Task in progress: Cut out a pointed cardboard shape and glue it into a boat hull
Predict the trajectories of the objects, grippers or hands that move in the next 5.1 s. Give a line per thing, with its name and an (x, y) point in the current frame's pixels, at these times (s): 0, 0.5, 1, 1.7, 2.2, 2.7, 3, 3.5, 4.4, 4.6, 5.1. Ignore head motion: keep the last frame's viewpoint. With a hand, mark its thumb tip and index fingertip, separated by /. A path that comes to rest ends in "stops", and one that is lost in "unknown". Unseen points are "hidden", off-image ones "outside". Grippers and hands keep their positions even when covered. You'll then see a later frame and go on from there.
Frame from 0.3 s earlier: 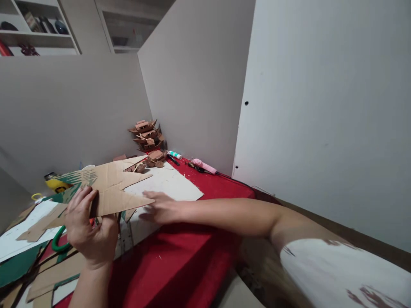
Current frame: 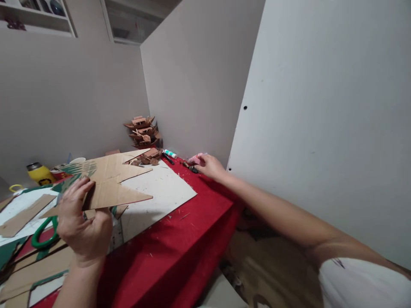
pointed cardboard cutout: (103, 181) (109, 184) (114, 186) (122, 186) (124, 185) (124, 186) (124, 186) (125, 188) (128, 188) (127, 188) (108, 178)
pink glue gun: (195, 160) (198, 162) (194, 159) (192, 167) (198, 166) (202, 168) (201, 167) (199, 167) (210, 171) (209, 173) (209, 179)
left hand: (102, 203)/(97, 180) (106, 203)/(104, 183) (111, 204)/(111, 185) (117, 202)/(117, 185) (118, 202)/(118, 184) (119, 201)/(118, 185) (119, 203)/(119, 186) (120, 202)/(121, 187) (123, 201)/(125, 188) (122, 202)/(125, 188) (104, 191)/(97, 178)
right hand: (193, 163)/(193, 161) (201, 169)/(203, 165) (200, 167)/(200, 167) (203, 180)/(198, 175) (207, 178)/(203, 176) (210, 179)/(205, 174) (206, 176)/(204, 168) (204, 175)/(200, 169) (206, 171)/(202, 171) (206, 170)/(202, 172) (199, 219)/(192, 201)

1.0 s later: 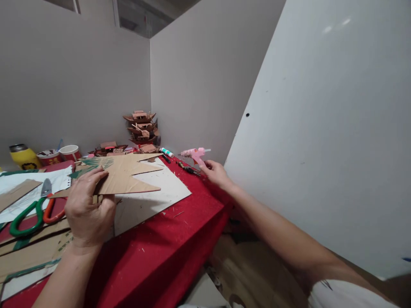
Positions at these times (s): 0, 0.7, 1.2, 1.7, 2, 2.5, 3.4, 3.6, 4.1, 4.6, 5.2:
pointed cardboard cutout: (114, 174) (121, 175) (123, 175) (123, 176) (123, 176) (124, 178) (127, 178) (126, 178) (108, 165) (96, 160) (84, 161)
pink glue gun: (196, 156) (197, 162) (201, 163) (203, 166) (201, 166) (199, 166) (208, 171) (206, 172) (206, 179) stops
left hand: (107, 192)/(111, 173) (114, 192)/(117, 174) (115, 191)/(117, 173) (116, 191)/(117, 174) (116, 192)/(118, 175) (117, 192)/(120, 176) (120, 191)/(124, 178) (119, 192)/(123, 178) (102, 178)/(96, 164) (89, 175)/(85, 165) (75, 173)/(73, 166)
right hand: (198, 166)/(197, 166) (201, 179)/(196, 173) (205, 178)/(200, 175) (206, 179)/(202, 173) (203, 176)/(201, 168) (201, 174)/(197, 168) (203, 171)/(199, 170) (203, 170)/(198, 171) (195, 215)/(189, 198) outside/(118, 288) (118, 224)/(117, 201)

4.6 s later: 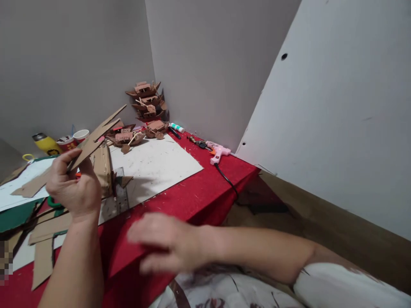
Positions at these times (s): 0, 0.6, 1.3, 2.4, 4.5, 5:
pointed cardboard cutout: (91, 144) (78, 145) (64, 144) outside (63, 156) (66, 158)
clear ruler: (121, 192) (121, 192) (121, 192) (120, 192) (151, 182) (155, 178)
red pencil: (114, 184) (114, 184) (114, 184) (114, 184) (121, 168) (123, 173)
small triangular cardboard scrap: (125, 181) (125, 181) (115, 180) hidden hidden hidden
left hand: (87, 158)/(81, 149) (71, 158)/(68, 151) (59, 160)/(56, 155) outside (52, 174)/(52, 167) (56, 173)/(59, 167)
right hand: (144, 280)/(128, 251) (128, 200)/(125, 180) (117, 187)/(119, 181) (115, 215)/(121, 190) (124, 180)/(123, 174) (131, 181)/(133, 178)

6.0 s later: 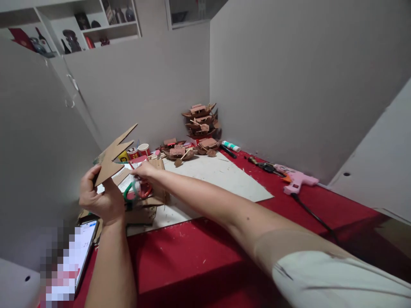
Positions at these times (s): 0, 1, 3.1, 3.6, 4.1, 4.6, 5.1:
pointed cardboard cutout: (111, 159) (131, 154) (197, 166) (189, 173) (203, 170) (201, 182) (208, 191)
clear ruler: (137, 192) hidden (117, 197) stops
red pencil: (132, 168) hidden (125, 179) stops
left hand: (105, 172)/(102, 165) (119, 173)/(121, 170) (168, 179)/(161, 166) (163, 177)/(159, 172) (181, 191)/(194, 186) (182, 200)/(194, 194) (183, 188)/(183, 189)
right hand: (128, 175)/(130, 174) (211, 258)/(198, 226) (216, 162)/(217, 166) (223, 171)/(214, 168) (242, 176)/(237, 165) (236, 193)/(225, 187) (225, 177)/(227, 179)

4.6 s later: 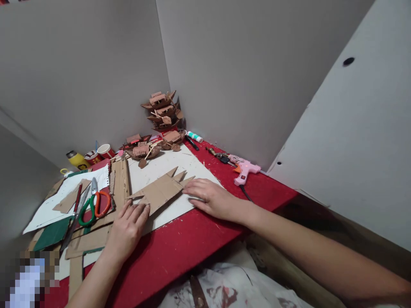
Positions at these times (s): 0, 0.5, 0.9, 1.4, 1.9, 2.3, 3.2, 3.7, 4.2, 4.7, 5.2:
pointed cardboard cutout: (157, 194) (157, 212) (168, 219) (168, 216) (168, 210) (169, 211) (168, 184) (170, 190) stops
left hand: (140, 217)/(153, 208) (130, 215)/(133, 214) (152, 211)/(148, 219) (154, 208)/(144, 214) (156, 200)/(148, 205) (157, 200)/(149, 205) (141, 187)/(144, 193) (133, 192)/(137, 193) (160, 215)/(170, 208) (165, 214)/(173, 209) (166, 211)/(174, 207)
right hand: (190, 201)/(181, 195) (174, 192)/(176, 192) (169, 200)/(170, 202) (169, 200)/(169, 200) (167, 195)/(169, 192) (167, 195)/(169, 193) (186, 175)/(174, 175) (185, 190)/(178, 190) (179, 204)/(181, 207) stops

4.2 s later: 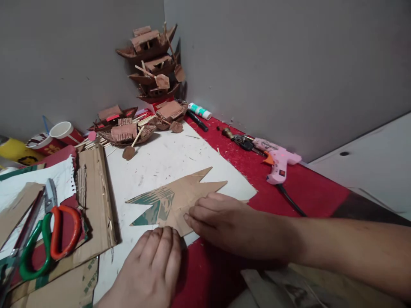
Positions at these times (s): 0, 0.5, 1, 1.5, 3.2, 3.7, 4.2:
pointed cardboard cutout: (179, 205) (178, 205) (178, 204) (176, 198) (176, 188) (174, 192) (175, 192)
left hand: (169, 262)/(180, 236) (176, 253)/(184, 233) (178, 250)/(186, 232) (171, 236)/(186, 228) (174, 213)/(174, 217) (175, 207)/(170, 215) (168, 219)/(176, 217)
right hand: (195, 227)/(196, 229) (196, 231)/(194, 231) (195, 231)/(192, 231) (195, 221)/(199, 229) (191, 204)/(191, 211) (183, 210)/(187, 213) (199, 209)/(195, 206)

